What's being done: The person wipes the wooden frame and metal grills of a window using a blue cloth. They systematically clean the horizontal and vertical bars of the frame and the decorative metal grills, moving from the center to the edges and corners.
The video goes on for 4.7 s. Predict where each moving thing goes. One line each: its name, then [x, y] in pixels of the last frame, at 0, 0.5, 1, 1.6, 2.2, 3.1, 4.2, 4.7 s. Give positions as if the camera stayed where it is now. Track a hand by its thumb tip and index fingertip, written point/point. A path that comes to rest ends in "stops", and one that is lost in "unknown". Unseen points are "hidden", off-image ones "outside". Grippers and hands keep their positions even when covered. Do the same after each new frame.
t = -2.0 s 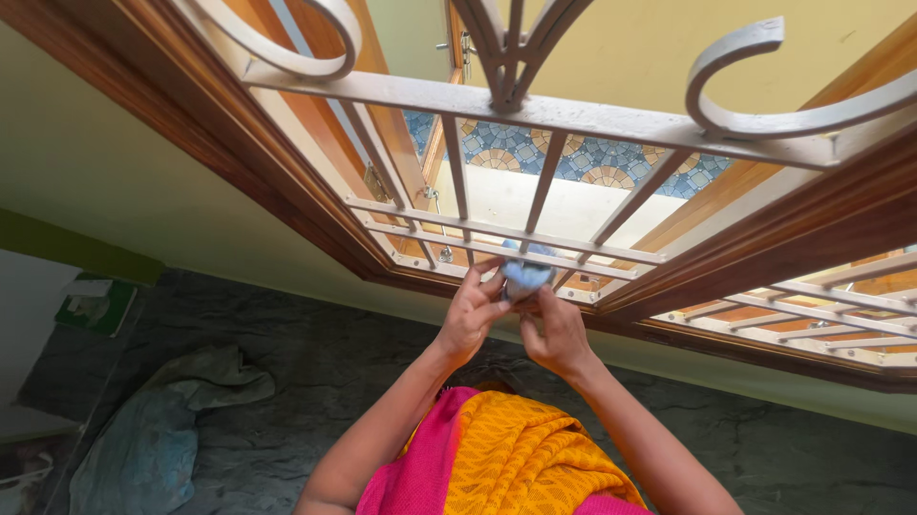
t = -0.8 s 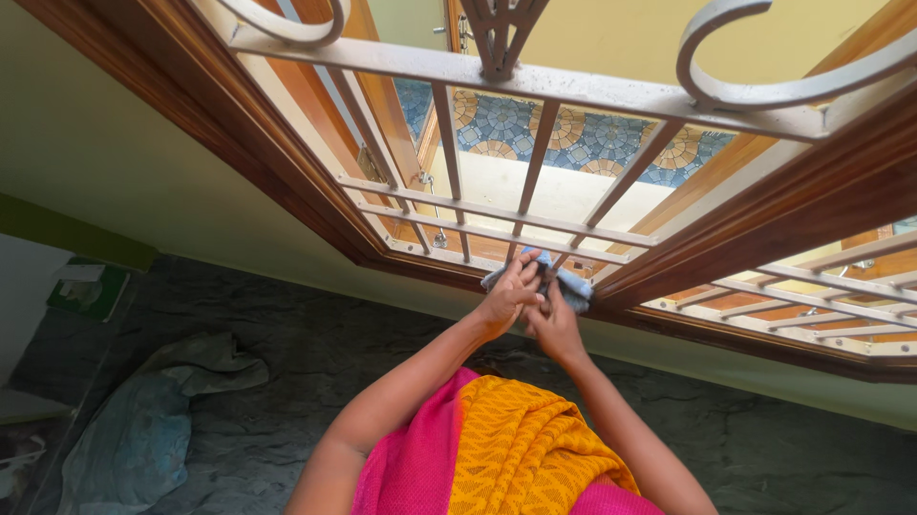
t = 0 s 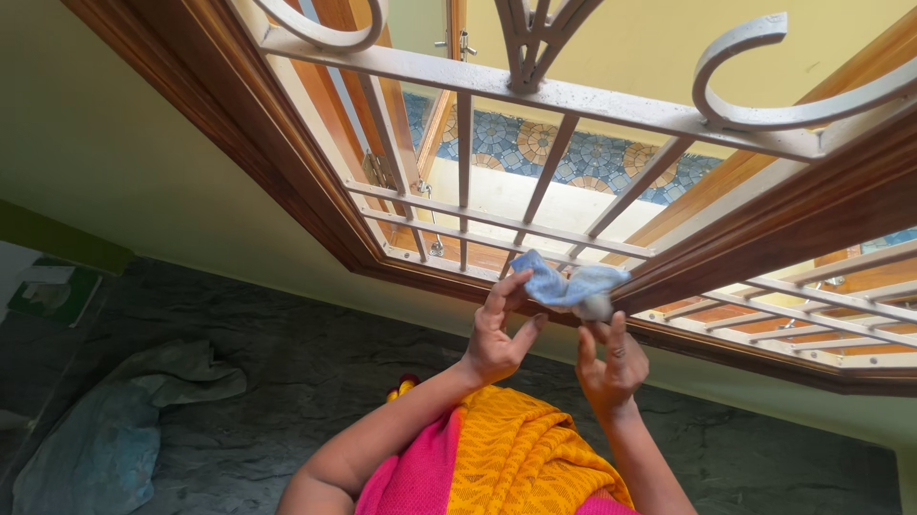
light blue cleaning cloth: [570, 286] [557, 304] [587, 276] [454, 252] [476, 231] [875, 23] [569, 302] [468, 276]
left hand: [540, 319]/[532, 277] [522, 298]/[522, 286] [537, 289]/[554, 271] [412, 263]/[416, 243] [433, 245]/[435, 221] [749, 209]/[734, 129] [515, 338]/[532, 306] [462, 337]/[452, 297]
right hand: [585, 331]/[622, 316] [588, 329]/[593, 316] [573, 277]/[577, 274] [446, 267]/[432, 248] [474, 245]/[463, 227] [741, 136]/[804, 40] [559, 319]/[540, 300] [466, 296]/[439, 279]

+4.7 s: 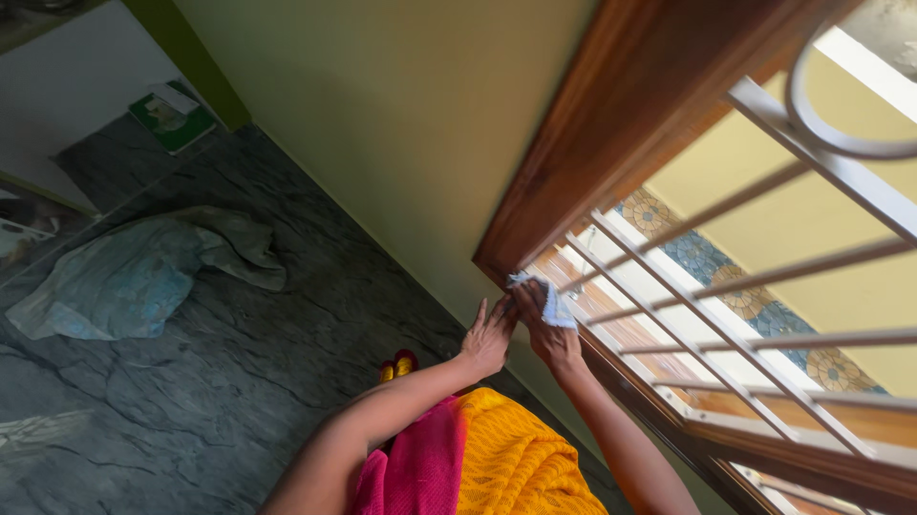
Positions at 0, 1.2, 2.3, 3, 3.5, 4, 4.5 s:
light blue cleaning cloth: [547, 299] outside [499, 240] [614, 320] outside outside outside
left hand: [505, 350]/[514, 309] [597, 48]/outside [491, 274]/[478, 235] [607, 369]/[606, 322] outside outside outside
right hand: [535, 317]/[517, 288] outside [505, 260]/[488, 230] [633, 351]/[625, 321] outside outside outside

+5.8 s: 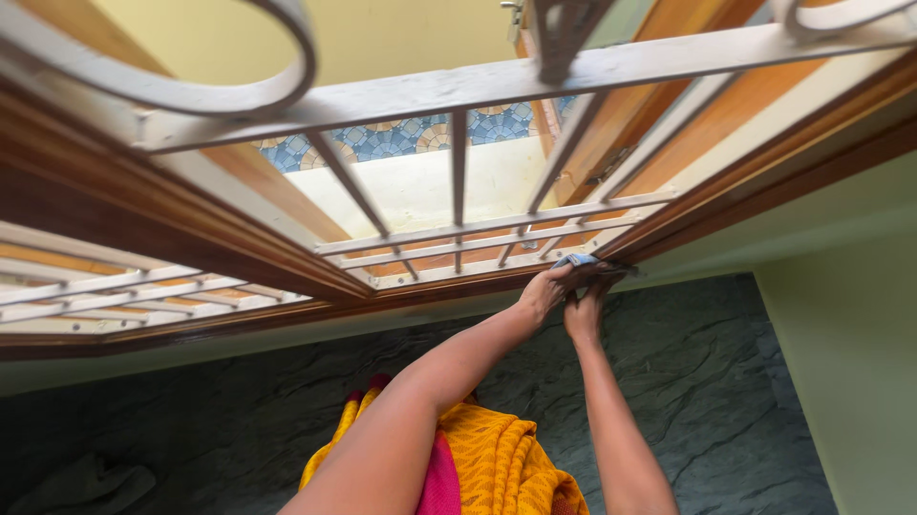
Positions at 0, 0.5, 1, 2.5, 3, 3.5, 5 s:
light blue cleaning cloth: [587, 267] [525, 282] [412, 295] [432, 128] [810, 143] outside [469, 315]
left hand: [571, 278]/[613, 271] [497, 292]/[531, 284] [384, 318]/[404, 295] [339, 195]/[357, 133] [700, 204]/[786, 129] [833, 221]/[885, 165] [447, 331]/[471, 312]
right hand: [569, 281]/[612, 258] [502, 301]/[544, 274] [401, 322]/[428, 291] [467, 150]/[428, 120] [798, 187]/[855, 134] [863, 188]/outside [468, 342]/[474, 313]

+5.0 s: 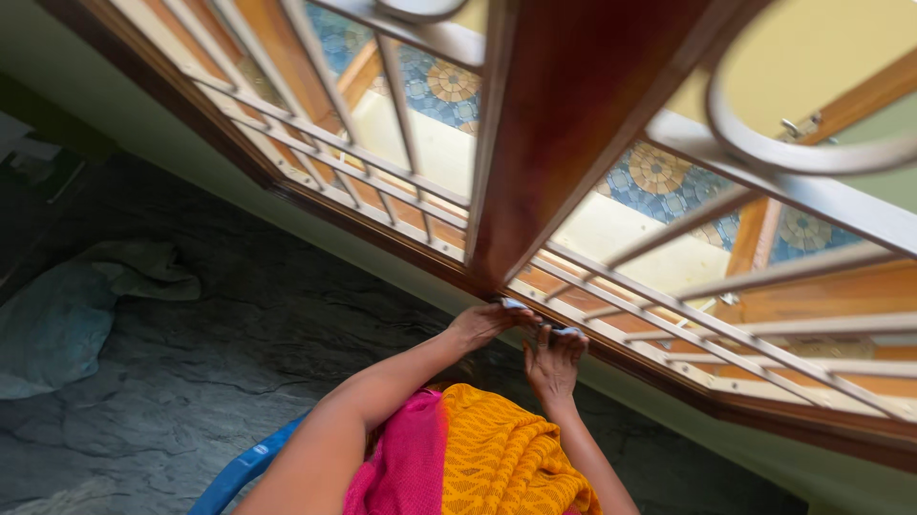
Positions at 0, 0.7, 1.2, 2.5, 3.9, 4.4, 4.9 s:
light blue cleaning cloth: [537, 318] [496, 276] [604, 119] outside outside [788, 350] [824, 238]
left hand: [506, 320]/[539, 316] [495, 325]/[488, 289] [600, 222]/[576, 120] [878, 456]/outside [845, 363]/[901, 326] [744, 377]/[760, 361] [758, 301]/[807, 265]
right hand: [521, 339]/[548, 317] [474, 301]/[466, 272] [588, 220]/[590, 198] outside [911, 392]/outside [755, 371]/[759, 369] [832, 280]/[861, 276]

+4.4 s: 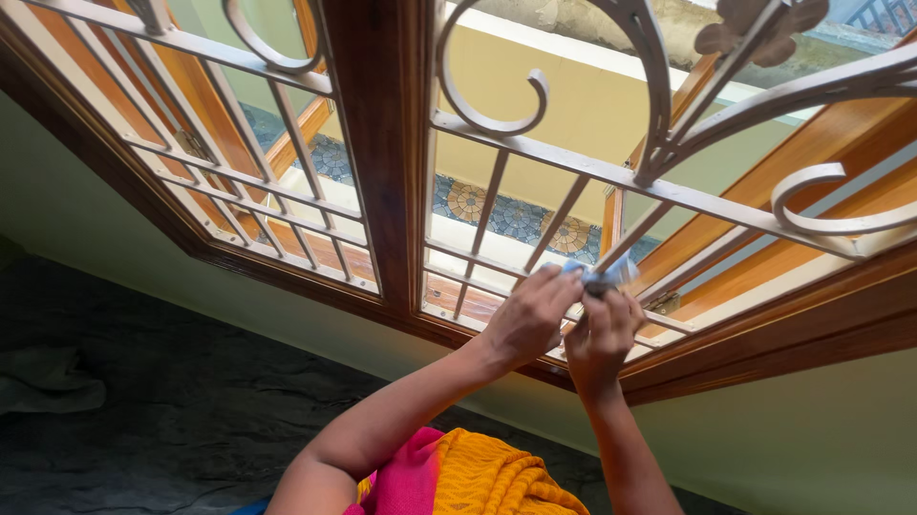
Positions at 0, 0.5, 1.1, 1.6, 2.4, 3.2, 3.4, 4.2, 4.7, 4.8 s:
light blue cleaning cloth: [599, 276] [545, 170] [501, 268] [470, 171] [411, 147] [465, 270] [532, 288] [703, 350] [624, 354] [607, 340]
left hand: [572, 300]/[579, 285] [528, 220]/[540, 188] [486, 297]/[491, 280] [453, 208]/[458, 192] [396, 199]/[410, 167] [416, 286]/[431, 257] [478, 302]/[500, 276] [674, 361]/[675, 317] [603, 372]/[612, 361] [587, 365]/[594, 347]
right hand: [590, 302]/[589, 298] [563, 198]/[566, 187] [510, 295]/[504, 290] [477, 200]/[471, 192] [400, 199]/[421, 154] [449, 283]/[447, 261] [519, 305]/[516, 280] [691, 358]/[698, 347] [617, 360]/[637, 349] [589, 342]/[625, 327]

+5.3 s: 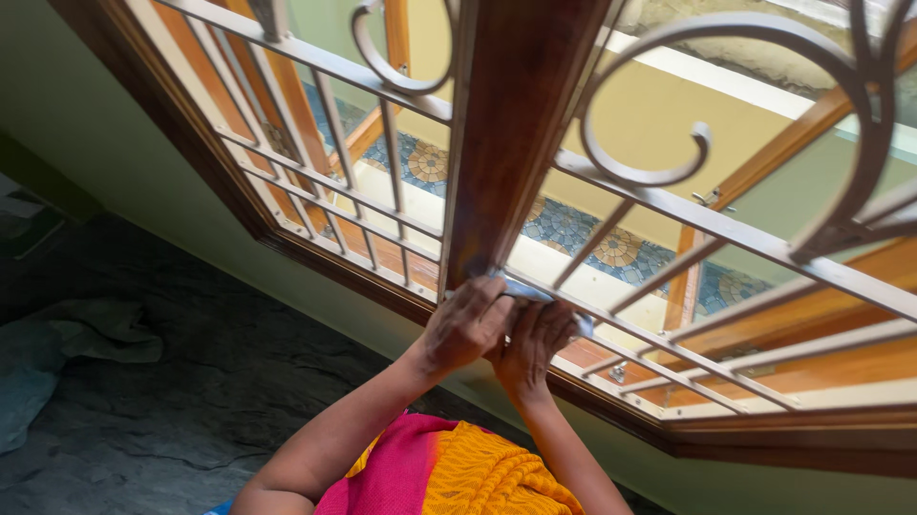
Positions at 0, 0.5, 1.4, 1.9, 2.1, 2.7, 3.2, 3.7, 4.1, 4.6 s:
light blue cleaning cloth: [530, 298] [492, 291] [639, 369] [599, 395] [598, 340] [565, 352] [537, 364] [510, 321] [474, 345] [503, 360]
left hand: [516, 317]/[509, 296] [469, 303]/[479, 287] [627, 402]/[636, 379] [575, 414]/[582, 397] [589, 374]/[592, 362] [543, 371]/[545, 363] [507, 378]/[513, 373] [501, 329]/[500, 328] [450, 353]/[451, 344] [461, 361]/[469, 353]
right hand: [497, 328]/[549, 303] [515, 321]/[512, 304] [639, 386]/[644, 371] [604, 414]/[614, 408] [609, 370]/[622, 359] [568, 379]/[577, 362] [545, 378]/[545, 373] [513, 333]/[517, 323] [481, 362]/[489, 340] [520, 370]/[516, 361]

